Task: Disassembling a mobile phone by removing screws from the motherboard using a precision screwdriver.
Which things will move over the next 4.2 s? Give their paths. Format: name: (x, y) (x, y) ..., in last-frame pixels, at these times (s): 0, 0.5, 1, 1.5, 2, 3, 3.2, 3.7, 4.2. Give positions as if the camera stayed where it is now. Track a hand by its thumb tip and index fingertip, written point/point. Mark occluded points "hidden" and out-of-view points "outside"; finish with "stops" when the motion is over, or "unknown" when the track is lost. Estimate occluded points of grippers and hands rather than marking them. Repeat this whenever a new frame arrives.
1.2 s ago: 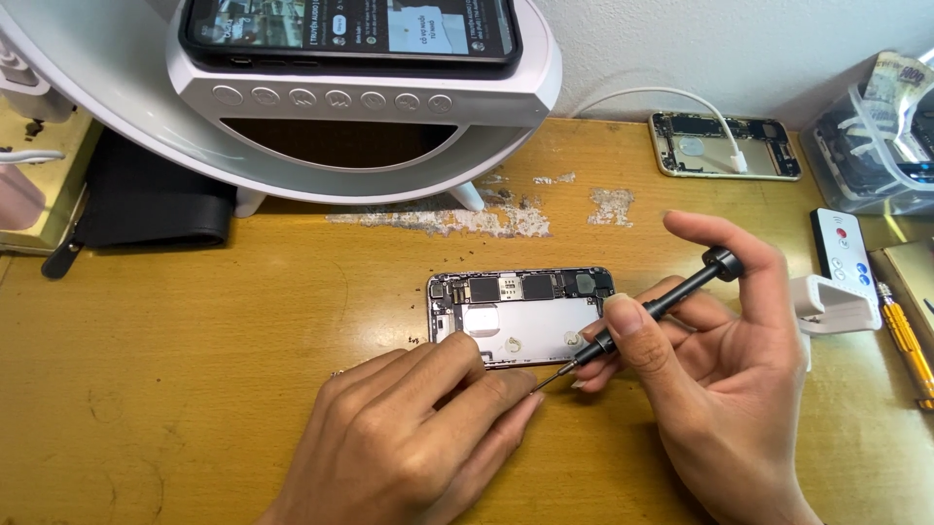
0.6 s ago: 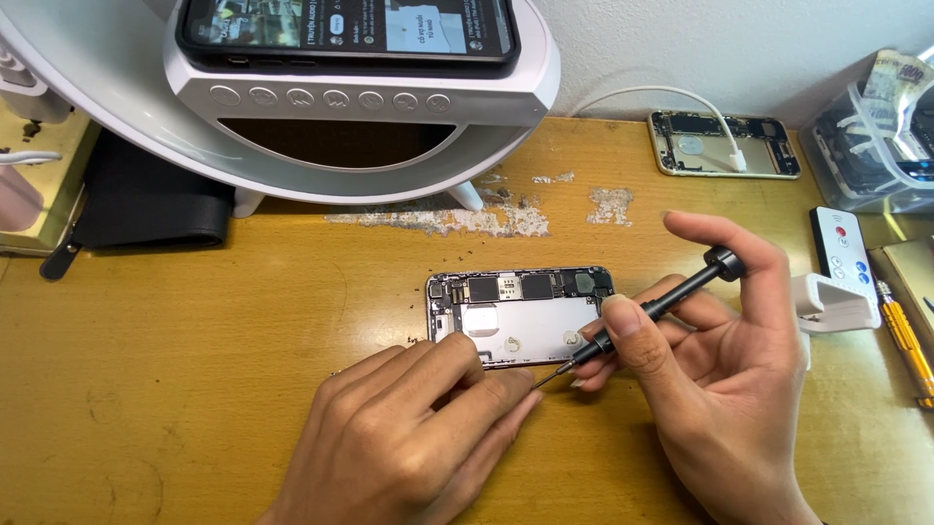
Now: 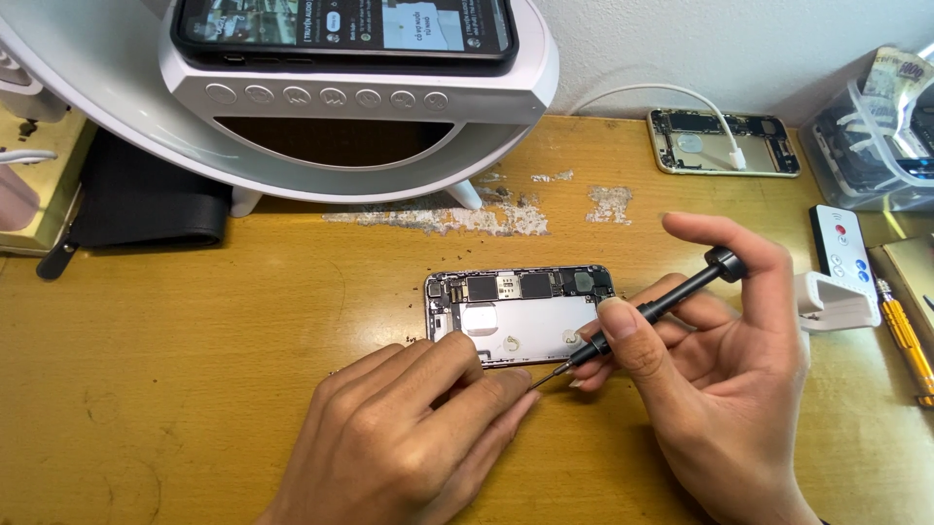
black precision screwdriver: (644, 315) (645, 314) (750, 288) (732, 289) (729, 291) (722, 295) (722, 293) (718, 296) (706, 295)
left hand: (529, 386)/(505, 390) (531, 384)/(510, 382) (521, 375)/(496, 383) (517, 372)/(488, 383) (514, 374)/(490, 382) (513, 369)/(493, 379) stops
right hand: (608, 314)/(674, 228) (607, 313)/(678, 228) (680, 268)/(813, 196) (675, 270)/(779, 206) (672, 272)/(774, 209) (664, 276)/(764, 214) (666, 278)/(762, 215) (687, 284)/(745, 228) (647, 308)/(734, 225)

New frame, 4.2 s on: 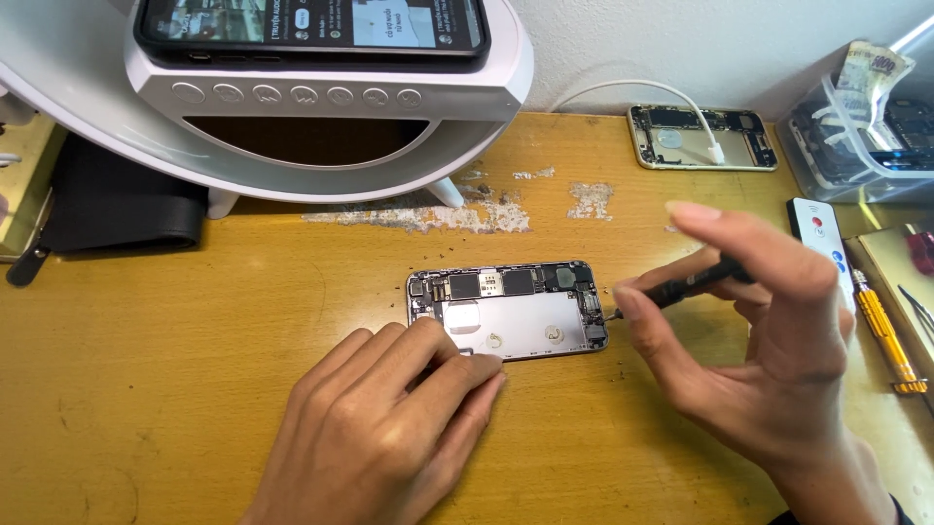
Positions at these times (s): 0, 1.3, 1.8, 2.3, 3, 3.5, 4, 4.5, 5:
black precision screwdriver: (682, 289) (733, 262) (731, 267) (710, 294) (700, 298) (639, 334) (638, 334) (667, 318) (772, 260)
left hand: (497, 366)/(477, 376) (491, 358)/(479, 348) (484, 356)/(480, 358) (483, 358)/(479, 360) (507, 377)/(488, 387) (543, 404)/(503, 414) (535, 401)/(507, 416) (529, 386)/(496, 417) (546, 376)/(543, 394)
right hand: (626, 303)/(707, 219) (674, 244)/(791, 176) (674, 247)/(777, 178) (660, 254)/(730, 202) (644, 258)/(732, 209) (598, 309)/(671, 246) (596, 306)/(669, 246) (623, 281)/(702, 234) (753, 199)/(820, 178)

